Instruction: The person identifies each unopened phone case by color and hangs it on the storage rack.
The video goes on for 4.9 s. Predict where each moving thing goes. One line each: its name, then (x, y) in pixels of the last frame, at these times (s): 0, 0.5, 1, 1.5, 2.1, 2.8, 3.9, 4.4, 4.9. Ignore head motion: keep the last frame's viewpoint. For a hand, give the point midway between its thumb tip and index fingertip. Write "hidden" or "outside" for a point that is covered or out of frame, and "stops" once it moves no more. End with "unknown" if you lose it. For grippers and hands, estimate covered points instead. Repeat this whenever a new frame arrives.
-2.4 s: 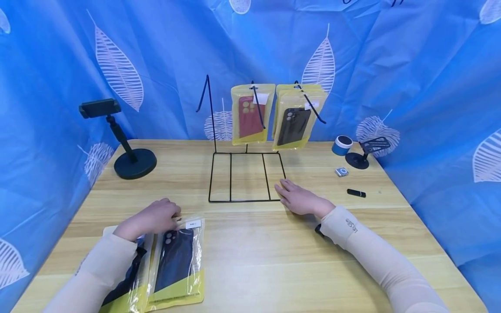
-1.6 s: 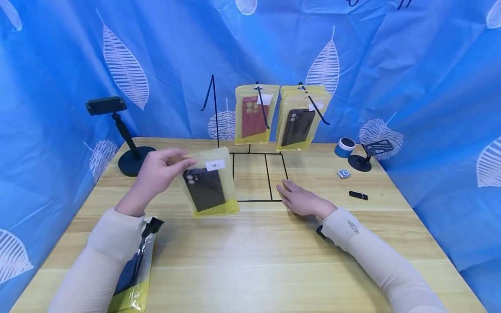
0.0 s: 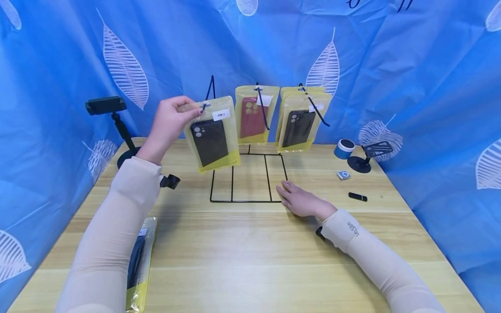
black phone case in yellow pouch: (211, 136) (211, 129) (211, 121) (214, 114) (218, 113) (224, 108) stops
black phone case in yellow pouch: (137, 266) (137, 266) (137, 266) (137, 266) (137, 266) (137, 266) (137, 266) (142, 262) (148, 257)
left hand: (201, 108) (199, 97) (198, 87) (199, 81) (200, 80) (186, 91) (142, 232) unknown

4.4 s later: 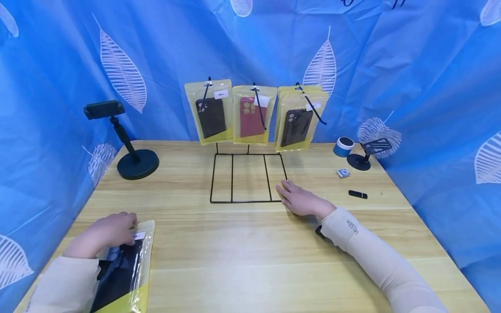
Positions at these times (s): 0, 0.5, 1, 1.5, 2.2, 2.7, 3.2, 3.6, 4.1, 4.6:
black phone case in yellow pouch: (140, 261) (143, 257) (146, 253) (171, 209) (208, 160) (214, 140) (210, 144) (212, 137) (210, 139) (208, 127)

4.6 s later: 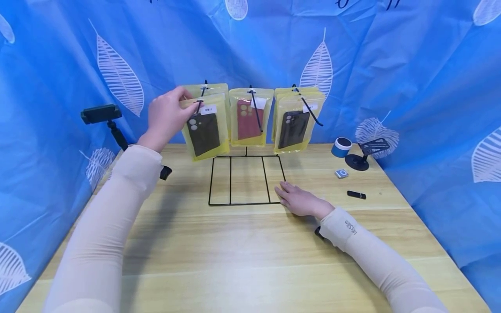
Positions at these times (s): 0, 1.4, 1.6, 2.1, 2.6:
black phone case in yellow pouch: (204, 130) hidden (210, 120) stops

